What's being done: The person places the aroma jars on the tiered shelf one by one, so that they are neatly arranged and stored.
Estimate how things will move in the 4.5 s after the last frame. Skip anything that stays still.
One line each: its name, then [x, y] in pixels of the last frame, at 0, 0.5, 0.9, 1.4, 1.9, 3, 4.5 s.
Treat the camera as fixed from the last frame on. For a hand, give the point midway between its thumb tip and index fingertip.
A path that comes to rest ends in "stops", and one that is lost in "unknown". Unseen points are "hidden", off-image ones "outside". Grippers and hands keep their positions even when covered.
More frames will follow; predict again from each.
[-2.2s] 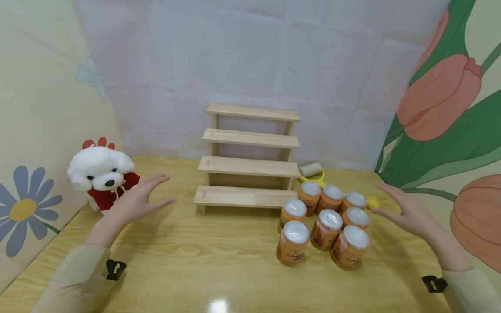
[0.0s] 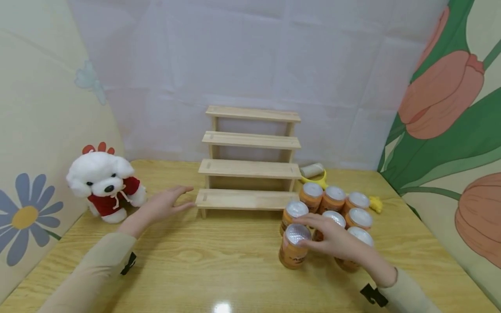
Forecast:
orange aroma jar with silver lid: [295, 246] [296, 247] [298, 248] [297, 247] [298, 247] [306, 204] [271, 128]
right hand: [278, 231] [275, 232] [278, 233] [278, 236] [279, 238] [290, 193] [256, 115]

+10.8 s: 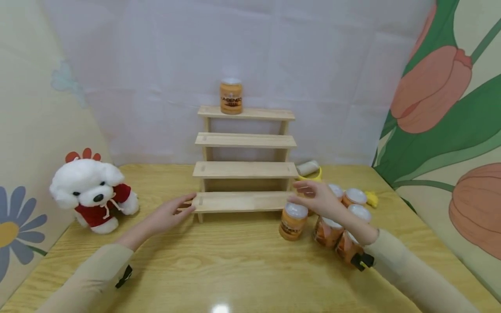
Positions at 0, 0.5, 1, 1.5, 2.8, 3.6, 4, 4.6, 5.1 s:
orange aroma jar with silver lid: [294, 221] [293, 221] [291, 223] [288, 225] [287, 226] [294, 193] [294, 172] [286, 140] [281, 121]
right hand: [274, 190] [275, 204] [272, 207] [272, 209] [269, 213] [278, 181] [279, 161] [272, 130] [265, 111]

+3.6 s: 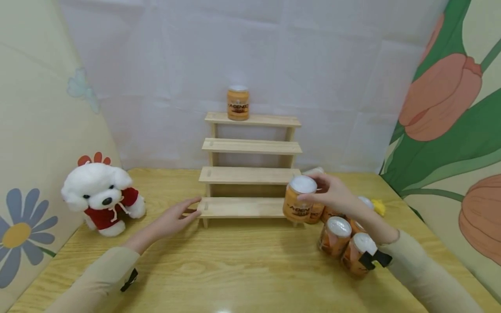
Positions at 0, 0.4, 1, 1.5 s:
orange aroma jar with silver lid: [300, 199] [300, 178] [292, 147] [287, 127]
right hand: [283, 187] [284, 167] [278, 136] [271, 117]

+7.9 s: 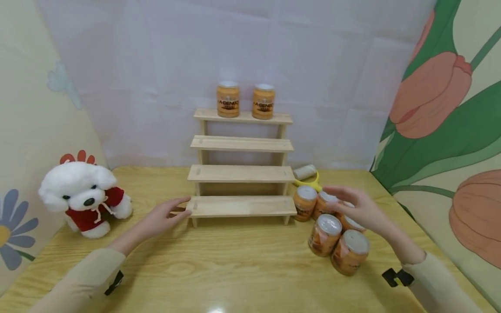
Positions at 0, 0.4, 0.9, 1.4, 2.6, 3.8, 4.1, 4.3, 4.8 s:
orange aroma jar with silver lid: [350, 253] [350, 253] [350, 253] [350, 253] [343, 253] [340, 261] [333, 249] [325, 240] [308, 215]
right hand: [309, 195] [321, 211] [329, 227] [332, 240] [324, 240] [322, 248] [316, 238] [309, 229] [291, 203]

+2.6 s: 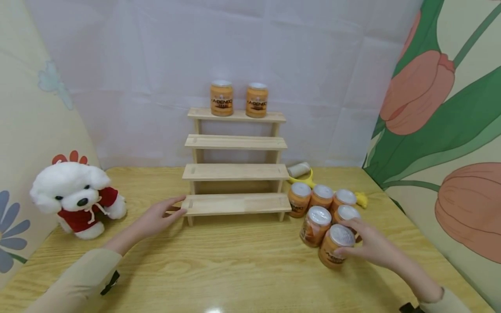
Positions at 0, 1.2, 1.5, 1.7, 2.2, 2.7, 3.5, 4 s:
orange aroma jar with silver lid: [337, 247] [333, 255] [326, 244] [319, 234] [301, 211] [285, 190] [256, 163] [243, 144]
right hand: [318, 235] [316, 243] [309, 234] [303, 225] [285, 200] [268, 179] [240, 151] [226, 132]

